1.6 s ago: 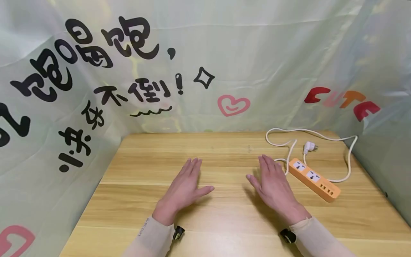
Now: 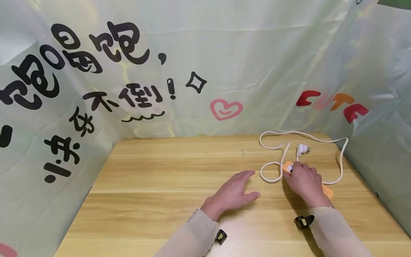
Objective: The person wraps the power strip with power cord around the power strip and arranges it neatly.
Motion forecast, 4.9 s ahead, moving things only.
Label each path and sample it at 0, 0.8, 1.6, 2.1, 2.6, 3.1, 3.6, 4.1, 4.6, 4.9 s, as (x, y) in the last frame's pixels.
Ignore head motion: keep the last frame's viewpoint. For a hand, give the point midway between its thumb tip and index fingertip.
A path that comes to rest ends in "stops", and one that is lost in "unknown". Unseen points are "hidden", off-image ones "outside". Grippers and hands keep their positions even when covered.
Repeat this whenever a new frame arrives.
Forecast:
orange power strip with white cord: (308, 180) (286, 183) (278, 186) (274, 183) (263, 178) (242, 181) (243, 167) (249, 164) (227, 207) (221, 213)
left hand: (261, 182) (260, 178) (248, 160) (237, 154) (222, 160) (189, 141) (189, 145) (196, 169) (203, 184) (206, 168)
right hand: (294, 174) (280, 172) (270, 175) (267, 171) (254, 166) (239, 175) (241, 167) (246, 161) (223, 210) (217, 218)

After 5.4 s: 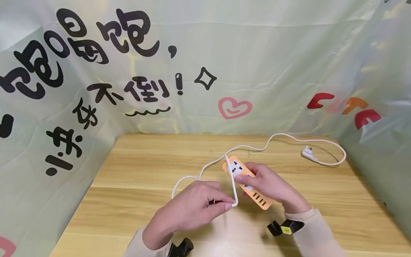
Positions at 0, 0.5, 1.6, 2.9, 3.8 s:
orange power strip with white cord: (248, 183) (245, 207) (232, 177) (240, 197) (227, 200)
left hand: (236, 206) (219, 207) (221, 176) (211, 190) (204, 178)
right hand: (240, 179) (240, 210) (232, 176) (240, 202) (226, 202)

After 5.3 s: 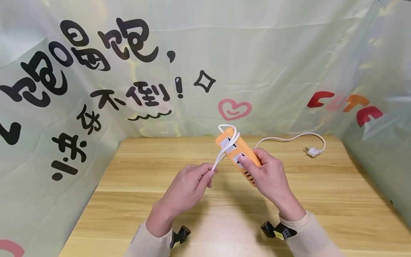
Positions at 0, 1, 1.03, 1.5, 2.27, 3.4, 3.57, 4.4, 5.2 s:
orange power strip with white cord: (240, 157) (246, 155) (246, 155) (244, 159) (241, 170) (228, 203) (229, 198) (227, 175) (227, 170)
left hand: (219, 175) (219, 182) (219, 182) (212, 181) (209, 181) (206, 173) (208, 174) (215, 177) (216, 175)
right hand: (245, 159) (250, 154) (250, 155) (247, 159) (244, 171) (232, 204) (232, 200) (232, 175) (232, 168)

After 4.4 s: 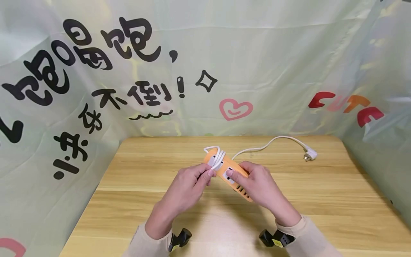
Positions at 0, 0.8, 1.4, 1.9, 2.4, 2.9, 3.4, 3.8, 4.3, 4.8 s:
orange power strip with white cord: (229, 174) (229, 169) (240, 161) (236, 164) (244, 156) (239, 161) (243, 159) (238, 168) (232, 191) (227, 208)
right hand: (234, 174) (234, 167) (245, 158) (239, 165) (249, 157) (245, 162) (249, 160) (243, 168) (237, 191) (232, 208)

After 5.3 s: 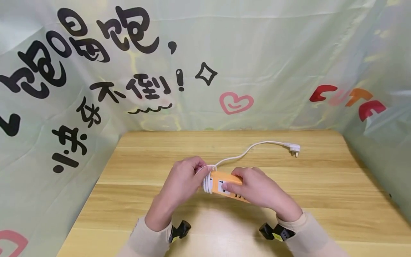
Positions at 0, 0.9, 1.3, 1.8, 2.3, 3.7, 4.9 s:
orange power strip with white cord: (226, 186) (239, 152) (248, 146) (249, 145) (250, 144) (235, 174) (225, 190)
left hand: (212, 171) (217, 172) (217, 171) (219, 176) (209, 172) (208, 182) (212, 175)
right hand: (231, 188) (246, 152) (255, 146) (257, 146) (257, 145) (242, 177) (232, 191)

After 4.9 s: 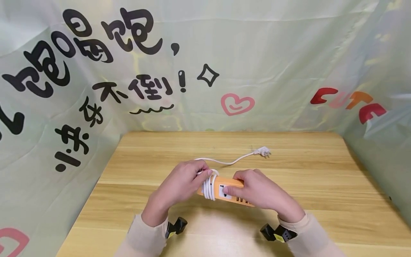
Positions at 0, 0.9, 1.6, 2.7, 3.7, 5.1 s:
orange power strip with white cord: (226, 190) (231, 162) (238, 154) (247, 146) (250, 146) (230, 198)
right hand: (233, 191) (238, 165) (246, 156) (256, 146) (260, 146) (237, 197)

